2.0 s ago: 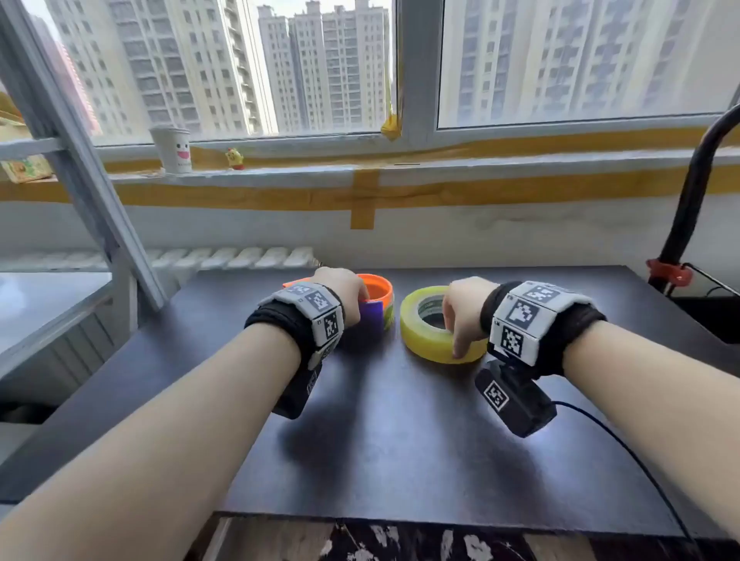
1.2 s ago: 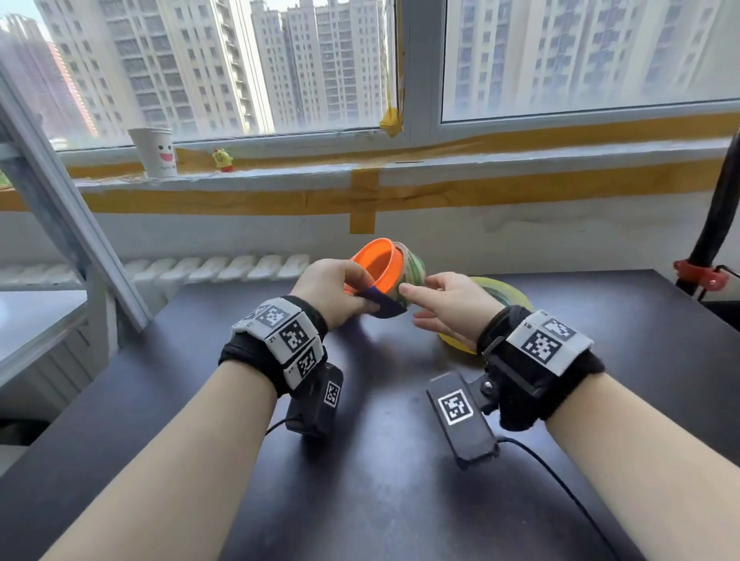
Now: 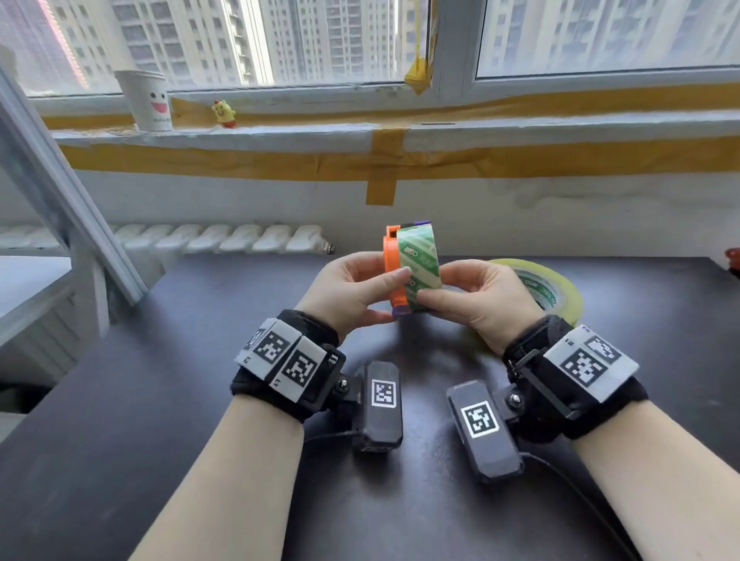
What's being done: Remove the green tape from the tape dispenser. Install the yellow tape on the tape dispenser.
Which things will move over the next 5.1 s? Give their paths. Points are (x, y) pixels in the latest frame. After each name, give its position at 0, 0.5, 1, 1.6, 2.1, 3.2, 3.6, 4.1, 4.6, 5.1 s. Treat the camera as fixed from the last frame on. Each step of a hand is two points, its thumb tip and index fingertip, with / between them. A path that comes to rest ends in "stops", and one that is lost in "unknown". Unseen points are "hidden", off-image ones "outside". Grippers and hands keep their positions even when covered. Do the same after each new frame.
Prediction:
orange and purple tape dispenser: (394, 268) (383, 283) (381, 287) (385, 301) (382, 287) (352, 276) (361, 241) (483, 240) (518, 269) (507, 286)
green printed tape roll: (420, 263) (406, 289) (402, 307) (412, 306) (415, 293) (425, 324) stops
yellow tape roll: (540, 296) (540, 296) (540, 296) (540, 296) (540, 296) (540, 296) (517, 305) (530, 303) (577, 265) (559, 268)
left hand: (407, 273)/(416, 268) (387, 284)/(409, 287) (392, 300)/(413, 302) (388, 297)/(403, 290) (380, 282)/(394, 272) (340, 255)/(347, 237) (342, 214)/(351, 201) (454, 210)/(470, 196) (497, 249)/(515, 236) (492, 264)/(504, 250)
right hand: (414, 296)/(415, 281) (415, 300)/(434, 242) (404, 336)/(412, 252) (411, 344)/(413, 257) (410, 332)/(426, 238) (462, 311)/(464, 256) (514, 339)/(505, 294) (529, 330)/(512, 299) (586, 271)/(584, 251) (556, 289)/(550, 256)

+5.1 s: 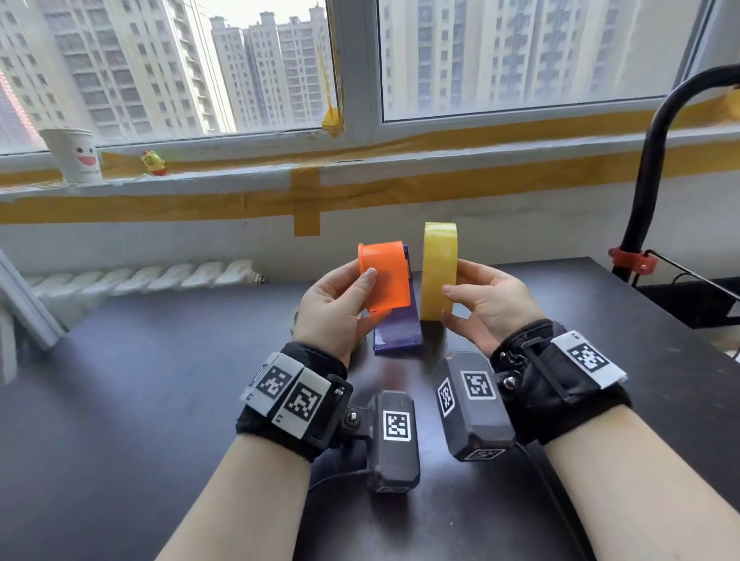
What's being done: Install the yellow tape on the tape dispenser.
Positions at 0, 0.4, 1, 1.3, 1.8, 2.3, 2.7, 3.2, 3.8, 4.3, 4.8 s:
orange and purple tape dispenser: (390, 290) (384, 296) (380, 299) (381, 300) (385, 302) (395, 305) (391, 301) (393, 300) (391, 296) (397, 299) (388, 300)
yellow tape roll: (439, 272) (433, 275) (437, 298) (450, 292) (452, 311) (433, 308) (423, 299) (415, 312) (410, 310) (405, 309) (398, 310)
left hand: (375, 272)/(382, 258) (371, 276)/(376, 266) (368, 277)/(373, 268) (367, 277)/(373, 267) (373, 281)/(379, 269) (382, 287)/(389, 277) (376, 279)/(381, 267) (379, 275)/(385, 268) (376, 272)/(349, 255) (397, 272)/(375, 248) (378, 278)/(376, 255)
right hand: (439, 291)/(436, 263) (430, 286)/(436, 274) (455, 242)/(472, 236) (462, 263)/(486, 229) (457, 268)/(451, 275) (411, 280)/(418, 278) (429, 255)/(424, 258) (423, 261)/(412, 268) (429, 259)/(411, 265) (441, 249)/(419, 260) (430, 258)/(406, 265)

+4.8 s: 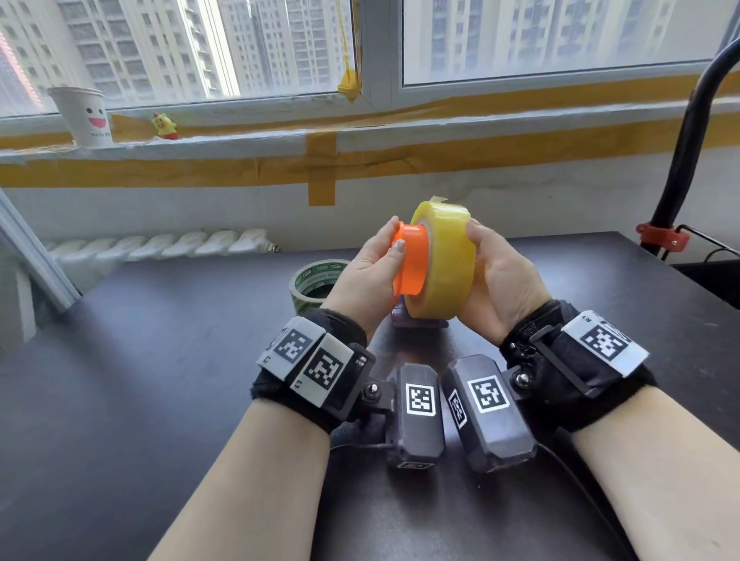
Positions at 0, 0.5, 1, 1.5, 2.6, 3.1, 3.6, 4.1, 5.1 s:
orange and purple tape dispenser: (410, 266) (401, 274) (401, 260) (401, 287) (408, 274) (415, 266) (414, 277) (430, 248) (419, 207)
yellow tape roll: (439, 259) (425, 263) (427, 262) (425, 264) (432, 264) (436, 258) (435, 263) (409, 274) (421, 261)
left hand: (402, 242)/(399, 220) (418, 235)/(409, 225) (450, 260)/(412, 226) (420, 222)/(406, 229) (409, 241)/(417, 218) (405, 246)/(419, 220) (397, 211)/(405, 235) (395, 239)/(388, 243) (354, 267)/(366, 259)
right hand: (457, 222)/(429, 232) (434, 226)/(420, 214) (455, 217)/(416, 225) (440, 230)/(414, 230) (442, 216)/(409, 244) (445, 220)/(425, 216) (442, 256)/(424, 233) (426, 250)/(446, 227) (446, 247)/(434, 218)

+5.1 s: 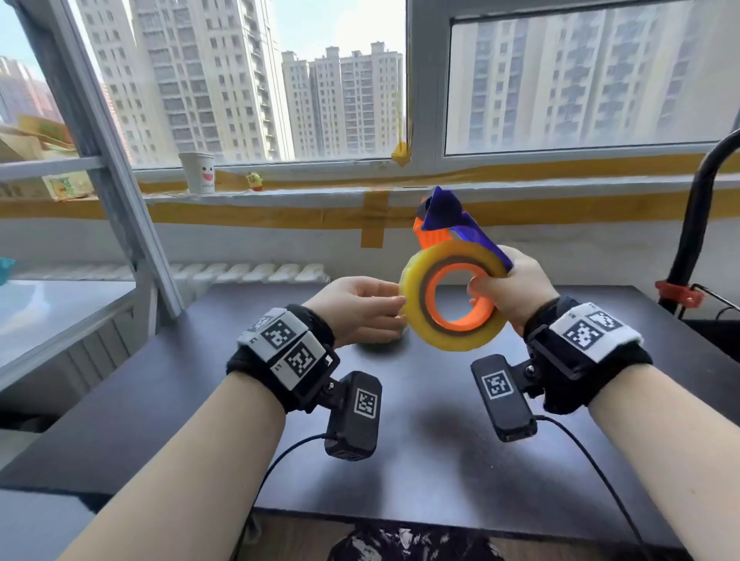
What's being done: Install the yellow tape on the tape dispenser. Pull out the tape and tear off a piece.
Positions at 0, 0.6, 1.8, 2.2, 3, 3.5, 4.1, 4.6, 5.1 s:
orange and purple tape dispenser: (454, 257) (448, 272) (430, 349) (431, 352) (430, 360) (431, 359) (433, 357) (423, 362) (418, 364)
yellow tape roll: (454, 296) (449, 313) (455, 332) (454, 335) (455, 335) (455, 335) (457, 334) (441, 337) (436, 339)
left hand: (406, 297)/(414, 292) (404, 321)/(405, 301) (439, 265)/(435, 309) (435, 268)/(416, 320) (447, 283)/(406, 326) (419, 286)/(414, 297) (372, 297)/(393, 315) (373, 317)/(366, 301) (395, 316)/(395, 314)
right hand: (474, 287)/(466, 266) (454, 305)/(451, 286) (467, 331)/(471, 351) (440, 303)/(454, 282) (431, 324)/(437, 291) (430, 323)/(434, 283) (433, 317)/(444, 286) (392, 339)/(401, 298) (395, 342)/(399, 302)

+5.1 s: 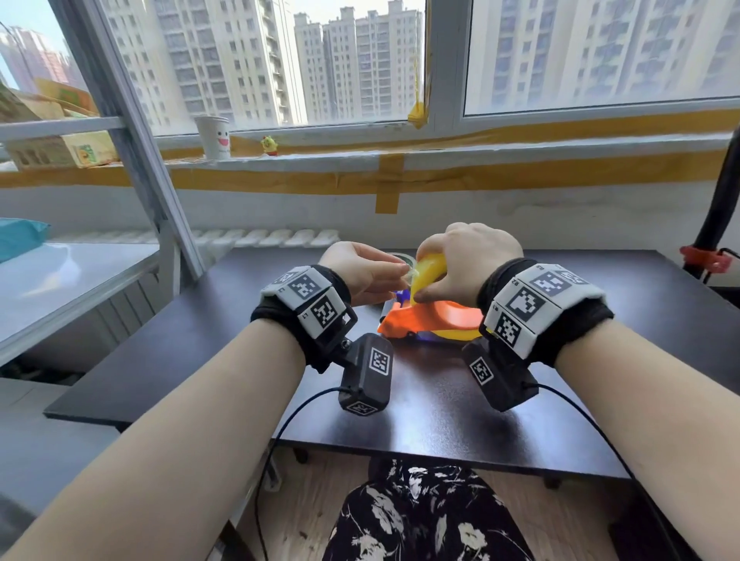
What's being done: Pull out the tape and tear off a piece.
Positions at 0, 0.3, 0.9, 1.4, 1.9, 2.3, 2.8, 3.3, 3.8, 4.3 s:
orange and purple tape dispenser: (430, 318) (433, 316) (440, 314) (438, 318) (436, 319) (438, 320) (439, 320) (439, 319) (438, 320) (453, 312)
yellow tape roll: (449, 294) (451, 292) (463, 291) (456, 292) (455, 293) (455, 292) (456, 293) (455, 292) (455, 291) (476, 290)
left hand: (409, 271)/(409, 269) (406, 270)/(397, 257) (372, 291)/(379, 284) (366, 291)/(371, 289) (374, 285)/(385, 288) (399, 299)/(387, 295) (397, 310)/(391, 302) (398, 301)/(391, 302) (399, 305)/(393, 304) (380, 304)/(383, 296)
right hand: (407, 296)/(413, 259) (410, 297)/(416, 259) (420, 294)/(424, 256) (414, 301)/(416, 262) (412, 302)/(416, 263) (411, 302)/(416, 262) (411, 303)/(417, 263) (411, 301)/(417, 261) (411, 300)/(416, 259) (434, 294)/(435, 259)

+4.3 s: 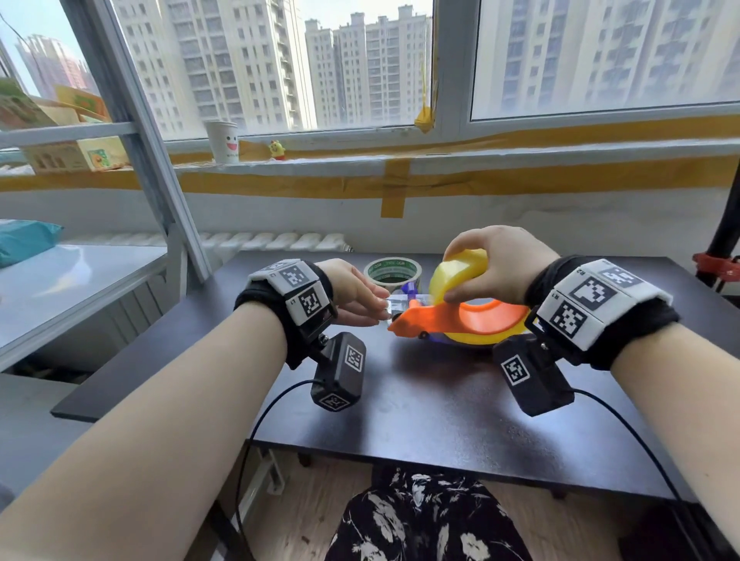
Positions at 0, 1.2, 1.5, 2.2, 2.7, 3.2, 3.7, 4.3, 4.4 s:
left hand: (382, 309)/(386, 301) (381, 288)/(382, 280) (373, 293)/(383, 284) (394, 279)/(391, 282) (391, 281)/(393, 278) (382, 283)/(380, 279) (365, 291)/(372, 289) (366, 284)/(370, 272) (359, 289)/(369, 278)
right hand: (436, 300)/(438, 264) (434, 296)/(433, 260) (429, 297)/(432, 260) (444, 293)/(450, 258) (452, 290)/(455, 255) (448, 286)/(452, 251) (442, 289)/(448, 256) (451, 284)/(462, 253) (453, 271)/(466, 250)

